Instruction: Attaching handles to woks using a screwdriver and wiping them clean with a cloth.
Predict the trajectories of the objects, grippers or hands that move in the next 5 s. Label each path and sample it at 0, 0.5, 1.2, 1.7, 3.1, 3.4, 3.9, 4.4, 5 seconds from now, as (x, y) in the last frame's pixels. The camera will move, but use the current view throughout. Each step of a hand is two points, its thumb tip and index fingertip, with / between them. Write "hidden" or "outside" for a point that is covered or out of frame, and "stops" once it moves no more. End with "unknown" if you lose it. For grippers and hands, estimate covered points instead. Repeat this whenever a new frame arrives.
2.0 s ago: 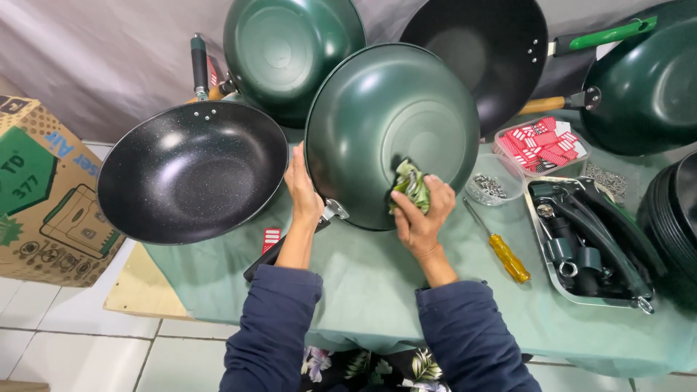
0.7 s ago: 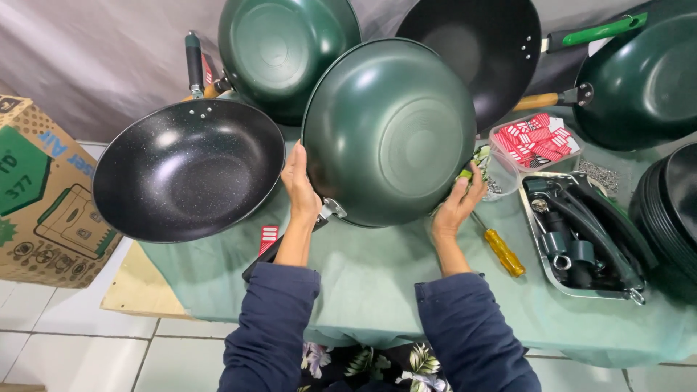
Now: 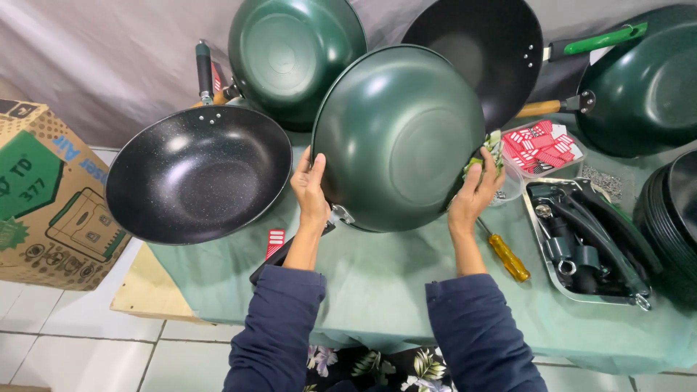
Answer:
green floral cloth: (486, 155) (478, 88) (326, 136) (352, 189) (361, 182) (344, 160) (406, 187) (425, 184) (354, 123)
left hand: (319, 155)/(317, 142) (324, 161)/(319, 146) (297, 158)/(321, 144) (302, 158)/(320, 139) (298, 154)/(314, 137) (298, 154)/(315, 137) (297, 150)/(315, 136) (302, 155)/(317, 138) (304, 165)/(317, 148)
right hand: (478, 165)/(485, 150) (476, 68)/(475, 61) (313, 161)/(310, 155) (339, 207)/(333, 202) (348, 202)/(341, 191) (332, 180)/(325, 170) (387, 211)/(390, 190) (406, 206)/(408, 185) (341, 153)/(338, 140)

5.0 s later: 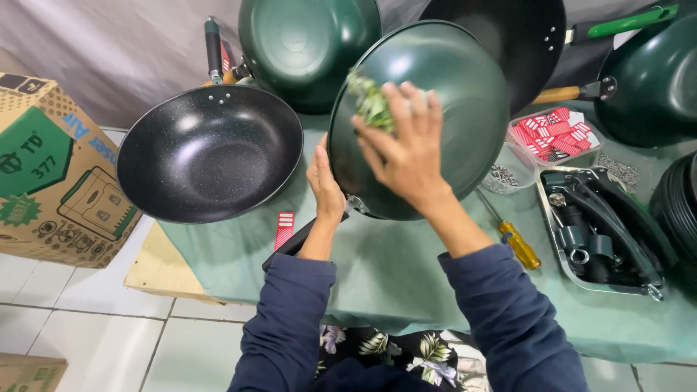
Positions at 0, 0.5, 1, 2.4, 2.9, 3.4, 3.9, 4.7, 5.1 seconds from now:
green wok with speckled black interior and dark green handle: (419, 120) (421, 123) (436, 124) (432, 215) (420, 199) (422, 184) stops
green floral cloth: (372, 103) (461, 11) (508, 175) (524, 204) (519, 187) (534, 173) (514, 249) (515, 263) (515, 263)
red and white paper tag: (284, 229) (284, 229) (284, 229) (284, 229) (284, 229) (284, 229) (284, 229) (280, 243) (280, 245)
left hand: (319, 148)/(331, 130) (324, 154)/(339, 132) (343, 158)/(344, 139) (366, 254)/(361, 238) (347, 234)/(344, 222) (336, 220)/(361, 204) (480, 286)/(499, 275) (279, 265)/(275, 256) (279, 264)/(275, 257)
right hand: (358, 135)/(356, 121) (441, 34)/(438, 18) (524, 120)/(512, 122) (511, 223)/(523, 200) (502, 204)/(516, 183) (520, 190)/(532, 170) (495, 271)/(512, 230) (308, 262)/(296, 262) (287, 256)/(281, 249)

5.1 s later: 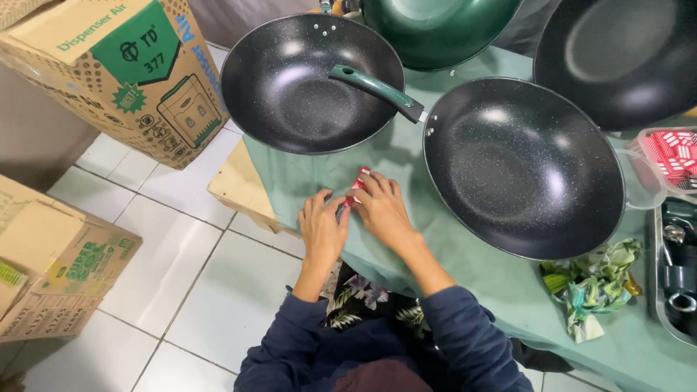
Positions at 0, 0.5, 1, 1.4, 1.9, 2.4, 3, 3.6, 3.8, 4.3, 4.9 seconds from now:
red and white paper tag: (355, 191) (361, 183) (427, 200) (547, 192) (611, 184) (658, 173) (647, 161) (637, 155) (634, 156) (635, 163) (593, 194)
small metal ball chain: hidden hidden hidden hidden hidden hidden hidden hidden hidden outside (644, 177)
left hand: (346, 209)/(343, 202) (351, 206)/(349, 204) (428, 198)/(426, 189) (552, 178)/(559, 170) (615, 171)/(612, 169) (657, 166)/(656, 156) (641, 151)/(646, 153) (632, 146)/(639, 148) (629, 147)/(637, 148) (626, 154)/(639, 157) (586, 180)/(582, 169)
right hand: (355, 204)/(351, 196) (360, 207)/(356, 203) (437, 195)/(430, 189) (581, 177)/(565, 169) (639, 166)/(642, 166) outside outside outside outside outside (658, 174)/(648, 169)

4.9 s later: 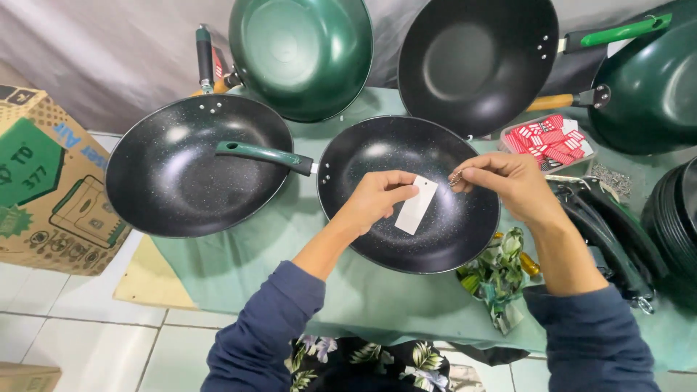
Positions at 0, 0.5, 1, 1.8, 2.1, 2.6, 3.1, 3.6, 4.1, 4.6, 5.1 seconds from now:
red and white paper tag: (416, 205) (397, 199) (399, 182) (412, 179) (412, 180) (402, 173) (404, 182) (417, 179) stops
small metal ball chain: (455, 179) (419, 185) (417, 169) (426, 162) (426, 158) (418, 157) (418, 159) (430, 161) (425, 153) stops
left hand: (416, 192)/(417, 182) (400, 185)/(404, 171) (402, 173)/(404, 164) (418, 170)/(419, 161) (421, 173)/(419, 162) (412, 161)/(408, 157) (414, 166)/(413, 162) (418, 168)/(421, 154) (415, 163)/(415, 151) (419, 166)/(421, 154) (420, 166)/(423, 150)
right hand: (463, 175)/(457, 172) (422, 178)/(420, 172) (420, 171)/(416, 163) (430, 156)/(434, 149) (433, 154)/(436, 147) (419, 159)/(419, 146) (419, 155)/(421, 156) (441, 159)/(437, 157) (432, 155)/(425, 149) (436, 150)/(433, 149) (430, 153)/(430, 151)

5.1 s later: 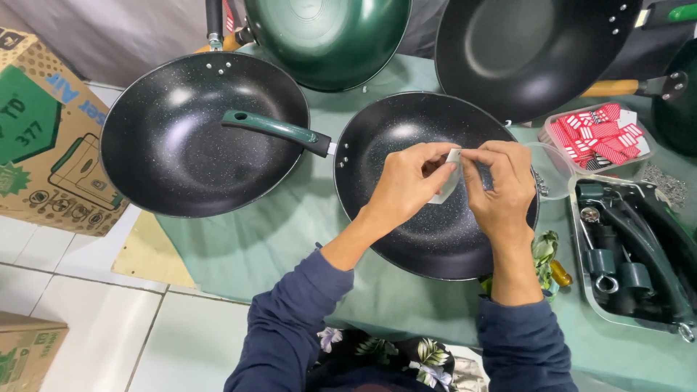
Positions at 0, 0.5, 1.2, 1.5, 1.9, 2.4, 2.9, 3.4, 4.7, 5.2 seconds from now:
green wok with speckled black interior and dark green handle: (436, 186) (436, 186) (436, 186) (436, 186) (436, 186) (436, 186) (436, 186) (436, 193) (430, 238) (440, 231)
red and white paper tag: (446, 177) (453, 188) (432, 170) (419, 162) (426, 172) (449, 191) (407, 170) (482, 181) (466, 189) (482, 195)
small metal ball chain: (461, 154) (460, 156) (442, 159) (439, 158) (449, 165) (451, 162) (463, 166) (503, 165) (478, 162) (494, 165)
left hand: (452, 166)/(457, 147) (452, 159)/(460, 152) (418, 141)/(415, 141) (410, 142)/(407, 142) (430, 146)/(428, 145) (451, 158)/(449, 158) (438, 163)/(435, 154) (374, 221)/(328, 194) (362, 161)/(390, 129) (344, 215)/(335, 183)
right hand: (466, 150)/(467, 149) (465, 155)/(466, 153) (452, 172)/(453, 159) (462, 173)/(458, 167) (461, 181)/(459, 165) (451, 163)/(457, 154) (489, 153)/(492, 152) (505, 166)/(507, 165) (475, 168)/(477, 161) (493, 166)/(496, 162)

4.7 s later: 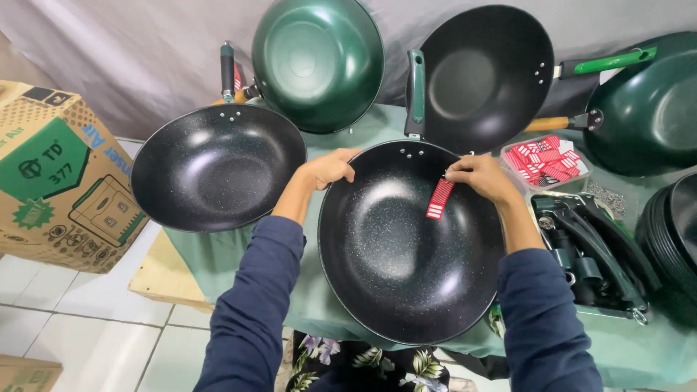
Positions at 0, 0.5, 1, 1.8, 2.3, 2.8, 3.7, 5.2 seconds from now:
green wok with speckled black interior and dark green handle: (414, 242) (422, 235) (418, 225) (393, 189) (384, 173) stops
red and white paper tag: (440, 198) (455, 207) (461, 211) (436, 235) (412, 228) (453, 235) (486, 251) hidden
small metal ball chain: (446, 175) (462, 181) (472, 188) (456, 232) (430, 240) (482, 238) (500, 241) (534, 262)
left hand: (352, 179)/(374, 153) (339, 220)/(331, 197) (348, 247)/(334, 223) (342, 148)/(347, 135) (398, 226)/(401, 210) (401, 241)/(405, 235) (499, 242)/(501, 240) (529, 263)/(524, 259)
right hand: (445, 180)/(446, 175) (461, 181)/(464, 178) (469, 187)/(472, 185) (452, 226)/(449, 228) (432, 238)/(431, 238) (487, 236)/(485, 238) (499, 244)/(500, 246) (540, 264)/(537, 271)

